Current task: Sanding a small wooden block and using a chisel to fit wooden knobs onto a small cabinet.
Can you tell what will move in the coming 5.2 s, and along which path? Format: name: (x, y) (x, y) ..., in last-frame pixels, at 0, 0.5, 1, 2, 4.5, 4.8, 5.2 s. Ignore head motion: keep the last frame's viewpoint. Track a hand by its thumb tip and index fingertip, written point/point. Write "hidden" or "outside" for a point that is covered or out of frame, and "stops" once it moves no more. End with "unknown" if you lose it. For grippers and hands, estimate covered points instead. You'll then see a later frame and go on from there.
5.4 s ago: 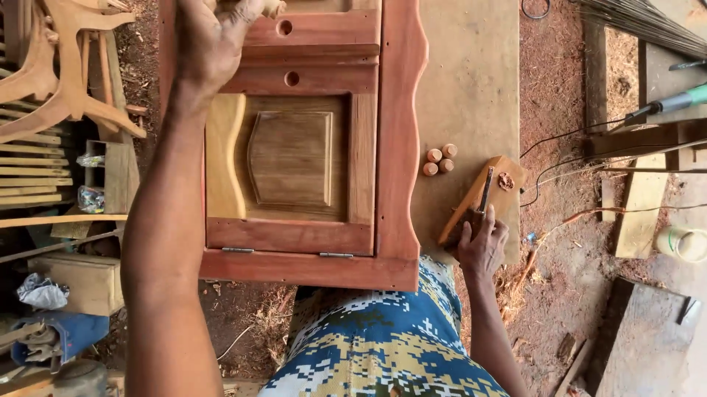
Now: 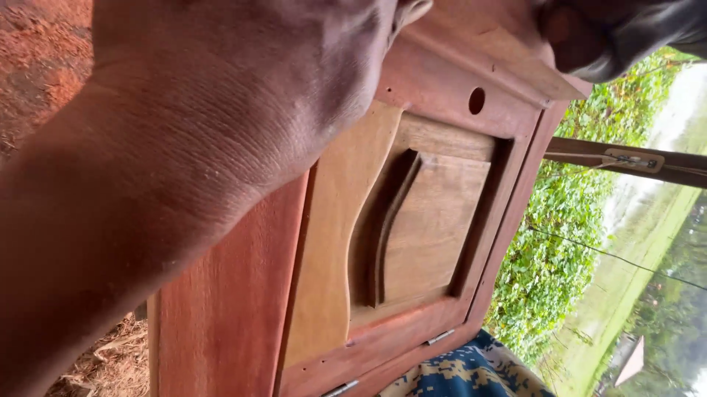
panelled wooden cabinet door: (414, 226) (414, 226) (414, 226) (414, 226) outside outside (453, 276)

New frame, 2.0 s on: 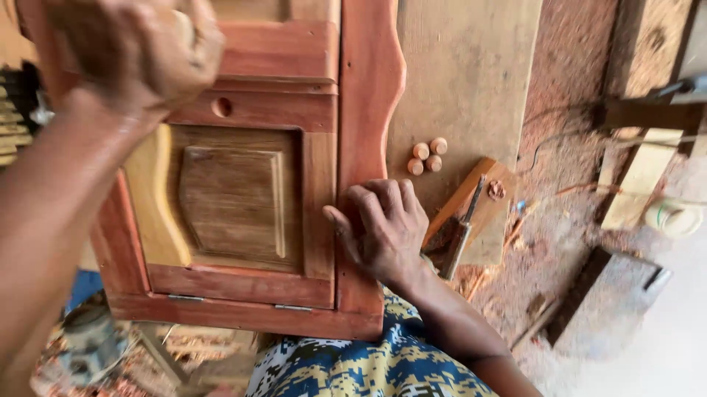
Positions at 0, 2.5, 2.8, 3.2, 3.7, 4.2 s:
panelled wooden cabinet door: (234, 198) outside (187, 306) (235, 198) (243, 196) (243, 196)
right hand: (327, 203)/(348, 192) (226, 28)/(225, 20) (153, 77)/(181, 7) (483, 203)/(493, 185) (469, 207)/(477, 195) (449, 176)/(451, 164)

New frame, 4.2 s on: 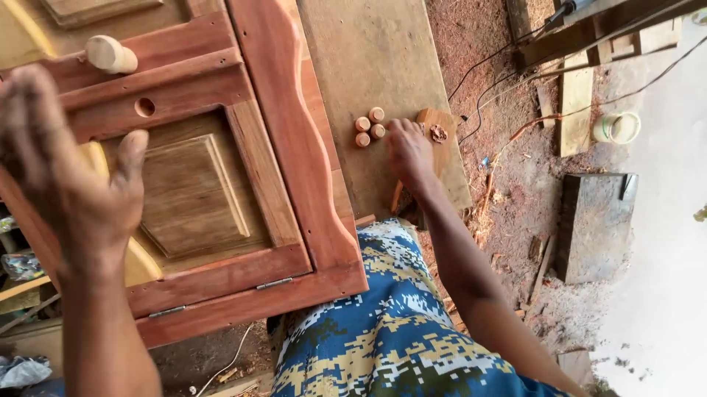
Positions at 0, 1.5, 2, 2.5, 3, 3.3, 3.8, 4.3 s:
pale wooden knob: (362, 140) (191, 152) (108, 71) (110, 81) (112, 100) (101, 110) (81, 134) hidden
left hand: (144, 139)/(39, 76) (207, 223)/(184, 186) (131, 109)/(102, 72) (148, 104)/(126, 75) (150, 117)/(125, 71) (153, 111)/(83, 108) (125, 110)/(77, 112) (165, 105)/(114, 109)
right hand: (389, 135)/(388, 125) (340, 248)/(320, 229) (309, 267)/(301, 257) (312, 267)/(303, 256) (316, 269)/(305, 258) (319, 268)/(305, 257) stops

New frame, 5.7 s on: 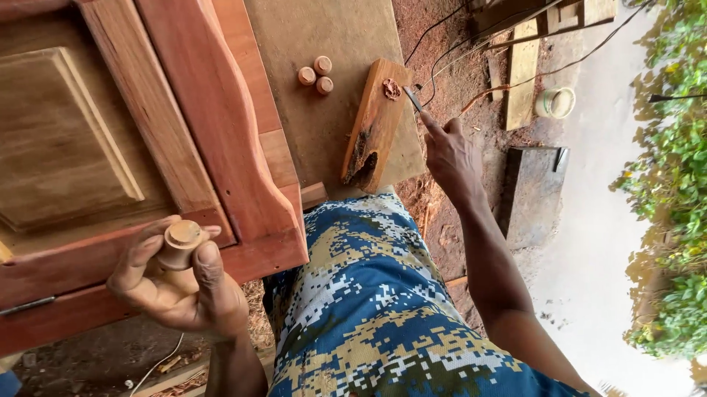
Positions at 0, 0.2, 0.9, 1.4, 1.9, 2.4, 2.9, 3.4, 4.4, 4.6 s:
pale wooden knob: (180, 243) (177, 242) (279, 182) (300, 195) (286, 199) (286, 186) (291, 186) (279, 180) (281, 198) (282, 197)
wooden-handled chisel: (421, 110) (415, 112) (430, 185) (378, 193) (380, 192) (369, 194) (376, 189) (399, 188) (366, 197) (366, 197)
left hand: (200, 248)/(150, 249) (190, 263)/(147, 250) (276, 211)/(257, 172) (308, 221)/(283, 178) (284, 222)/(273, 176) (295, 213)/(264, 177) (297, 217)/(277, 178) (271, 210)/(260, 164) (270, 216)/(264, 154) (269, 213)/(275, 160)
right hand: (427, 136)/(423, 114) (420, 133)/(417, 113) (447, 194)/(421, 168) (421, 221)/(385, 197) (420, 206)/(379, 210) (393, 229)/(368, 210) (408, 202)/(371, 207) (439, 195)/(401, 206) (403, 212)/(362, 218) (408, 209)/(362, 216)

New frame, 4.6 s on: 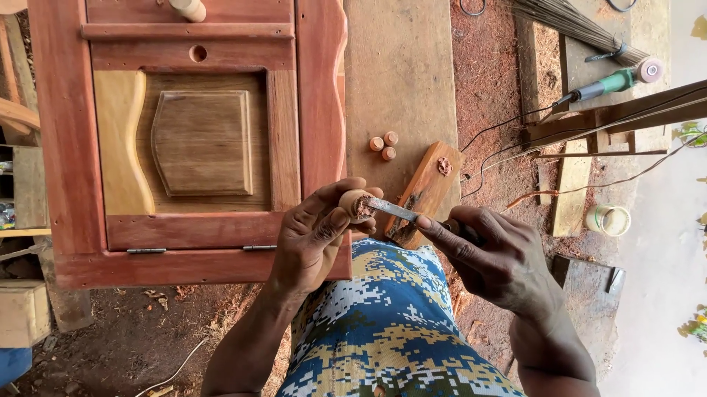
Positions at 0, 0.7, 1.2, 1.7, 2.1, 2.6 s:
left hand: (345, 213)/(357, 179) (345, 214)/(361, 183) (343, 215)/(341, 176) (344, 214)/(351, 184) (336, 209)/(339, 168) (343, 213)/(338, 177)
right hand: (451, 234)/(416, 226) (466, 243)/(430, 233) (459, 241)/(420, 231) (459, 239)/(421, 230) (463, 239)/(430, 226) (443, 235)/(412, 224)

